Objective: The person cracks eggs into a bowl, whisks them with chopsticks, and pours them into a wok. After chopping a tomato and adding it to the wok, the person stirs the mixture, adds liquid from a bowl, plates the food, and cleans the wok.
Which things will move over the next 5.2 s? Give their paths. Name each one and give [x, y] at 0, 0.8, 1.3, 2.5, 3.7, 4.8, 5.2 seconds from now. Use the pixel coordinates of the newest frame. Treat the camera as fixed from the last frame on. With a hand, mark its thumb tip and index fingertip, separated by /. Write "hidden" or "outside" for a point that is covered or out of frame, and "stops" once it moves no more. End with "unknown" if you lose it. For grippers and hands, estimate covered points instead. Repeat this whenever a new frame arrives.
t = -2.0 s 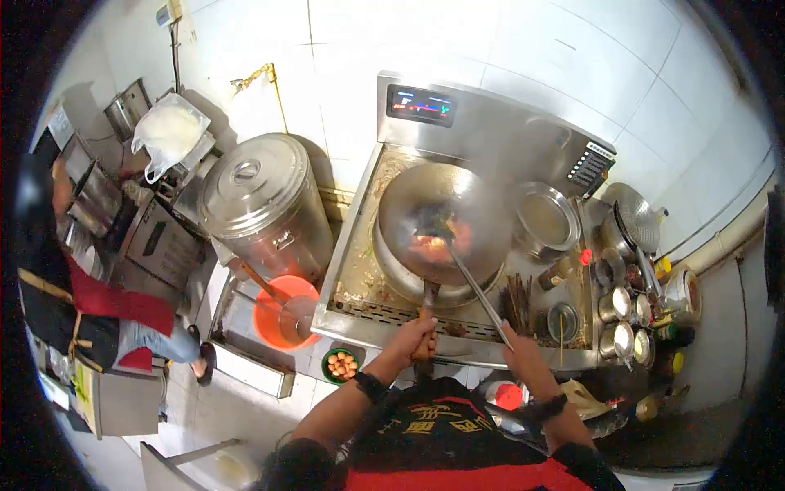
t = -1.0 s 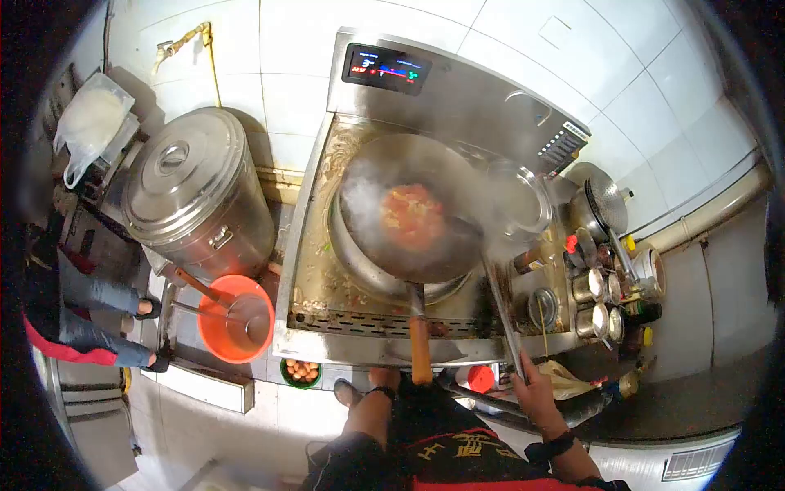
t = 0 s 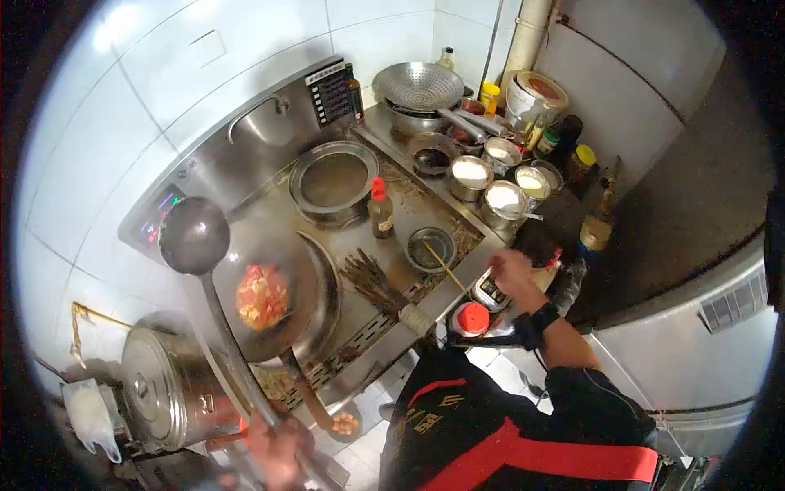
long steel ladle: [233, 350] [451, 224] [449, 223] [483, 190] [473, 172] [485, 189] [410, 233]
small metal seasoning spoon: [525, 215] [526, 187] [488, 154] [539, 175] [484, 113] [534, 140] hidden
left hand: [292, 422]/[282, 409] [455, 259]/[453, 259] [454, 255]/[451, 258] [488, 212]/[485, 217] [476, 200]/[477, 202] [488, 222]/[486, 224] [427, 292]/[427, 287]
right hand: [491, 262]/[492, 263] [538, 196]/[532, 200] [496, 162]/[494, 167] [552, 187]/[547, 188] [489, 122]/[492, 124] [542, 160]/[541, 160] [504, 216]/[513, 185]

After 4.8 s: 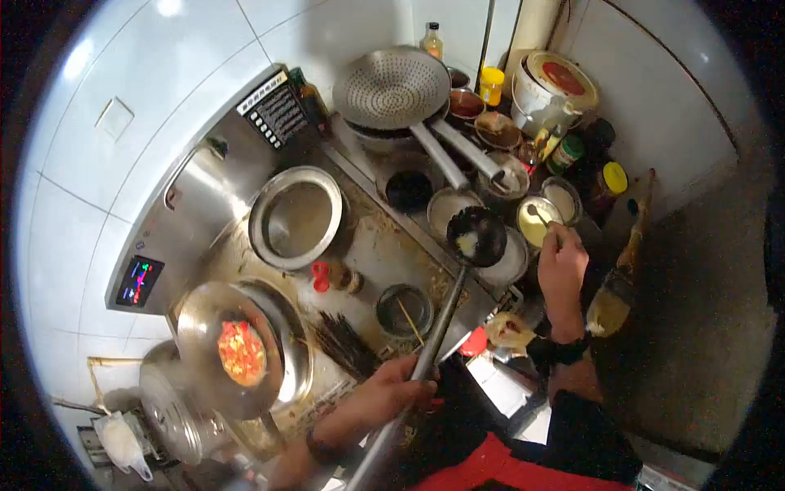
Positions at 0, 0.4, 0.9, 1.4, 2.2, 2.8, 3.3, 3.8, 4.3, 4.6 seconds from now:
long steel ladle: [442, 322] [307, 450] [283, 398] [275, 405] [267, 395] [265, 406] [267, 415] [267, 414] [267, 411] [268, 407]
left hand: [431, 387]/[431, 380] outside/[332, 486] [285, 462]/[264, 454] [288, 458]/[295, 458] [296, 456]/[298, 457] stops
right hand: [550, 231]/[551, 227] [487, 303]/[504, 263] [338, 436]/[330, 419] [324, 424]/[306, 407] [315, 417]/[298, 397] [315, 428]/[300, 410] [314, 436]/[298, 418] [316, 435]/[300, 416] [313, 432]/[296, 413] [315, 430]/[302, 410]

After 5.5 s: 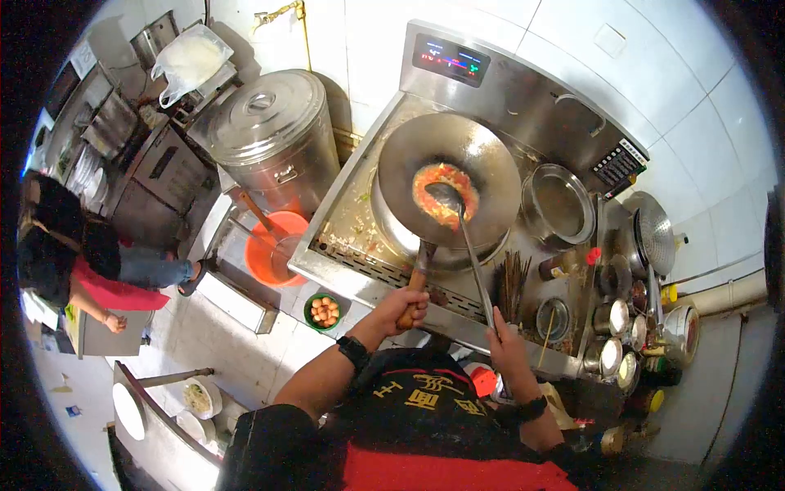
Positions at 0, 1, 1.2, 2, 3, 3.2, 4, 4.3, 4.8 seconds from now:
long steel ladle: [473, 260] [478, 249] [483, 235] [460, 276] [502, 275] [488, 274] stops
steel bowl of white liquid: hidden hidden hidden hidden hidden [657, 376] [634, 376] [630, 377] [666, 363]
left hand: [425, 295]/[421, 296] [427, 295]/[422, 298] [428, 297]/[422, 299] [429, 296]/[422, 299] [418, 297]/[414, 298] [411, 287]/[408, 295] [406, 290]/[408, 295] [439, 293]/[430, 299] [429, 300]/[417, 303]
right hand: [489, 332]/[497, 307] [488, 304]/[497, 283] [482, 285]/[492, 263] [482, 301]/[463, 292] [531, 341]/[532, 316] [508, 315]/[516, 299] [627, 389]/[624, 390] [626, 389]/[624, 389] [654, 380]/[653, 378]

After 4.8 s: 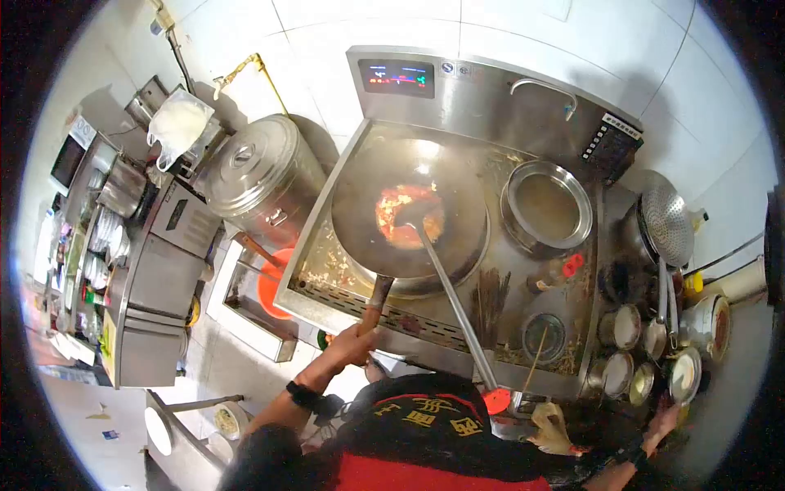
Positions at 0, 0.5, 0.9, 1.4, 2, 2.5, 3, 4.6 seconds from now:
long steel ladle: [451, 295] [451, 295] [444, 279] [432, 262] [439, 267] [446, 271] [460, 285] [460, 285]
steel bowl of white liquid: [684, 376] [447, 329] [294, 313] [270, 325] [284, 311] [284, 316] [285, 301] hidden
left hand: [376, 333]/[370, 335] [390, 354]/[392, 337] [283, 335]/[291, 332] [263, 345]/[270, 344] [275, 332]/[282, 326] [276, 338]/[282, 334] [282, 322]/[288, 320] [372, 487]/[384, 474]
right hand: [671, 396]/[671, 393] [468, 368]/[473, 361] [460, 344]/[477, 309] [430, 316]/[442, 288] [436, 328]/[449, 303] [446, 340]/[457, 315] [479, 341]/[493, 321] outside

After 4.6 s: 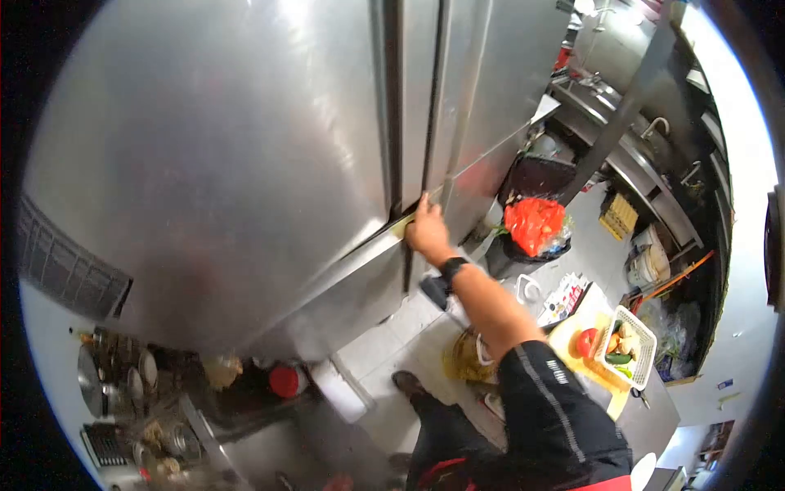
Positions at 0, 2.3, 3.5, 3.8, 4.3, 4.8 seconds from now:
stainless steel fridge door: [343, 307] [277, 389] [313, 435] [325, 448] [315, 445] [286, 434]
spoon coated in red sauce: hidden hidden [167, 483] outside hidden [324, 379]
left hand: [348, 487]/[339, 478] outside outside outside outside outside
right hand: [414, 224]/[432, 197] [337, 281]/[336, 280] [180, 484]/[179, 481] outside unknown

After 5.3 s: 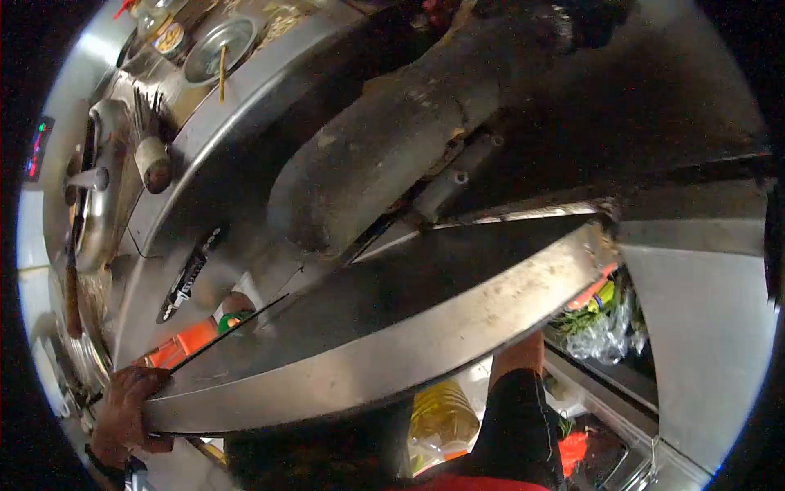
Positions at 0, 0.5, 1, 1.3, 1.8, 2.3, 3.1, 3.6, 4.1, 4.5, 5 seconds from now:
steel wok with wooden handle: [76, 196] [76, 196] [76, 196] [76, 196] [76, 196] [55, 198] hidden hidden hidden hidden hidden
long steel ladle: [86, 180] [86, 180] [86, 180] [86, 180] [82, 175] [65, 208] [68, 218] [65, 228] [65, 191] [64, 202] [70, 205]
stainless steel fridge door: [380, 325] [334, 369] [357, 477] outside hidden hidden hidden hidden hidden hidden hidden
left hand: [170, 448]/[154, 380] [207, 482]/[189, 423] outside [158, 430]/[161, 398] [70, 330]/[84, 315] [61, 307]/[69, 308] [105, 408]/[114, 395] [93, 408]/[98, 391] [59, 293]/[69, 291] [57, 304]/[64, 309] [58, 304]/[65, 304]
right hand: [524, 244]/[524, 247] [453, 367]/[454, 355] outside outside [84, 204]/[80, 164] [45, 241]/[57, 213] [59, 247]/[56, 210] [59, 261]/[51, 227] [57, 218]/[56, 189] [52, 227]/[52, 194] [63, 237]/[61, 200]

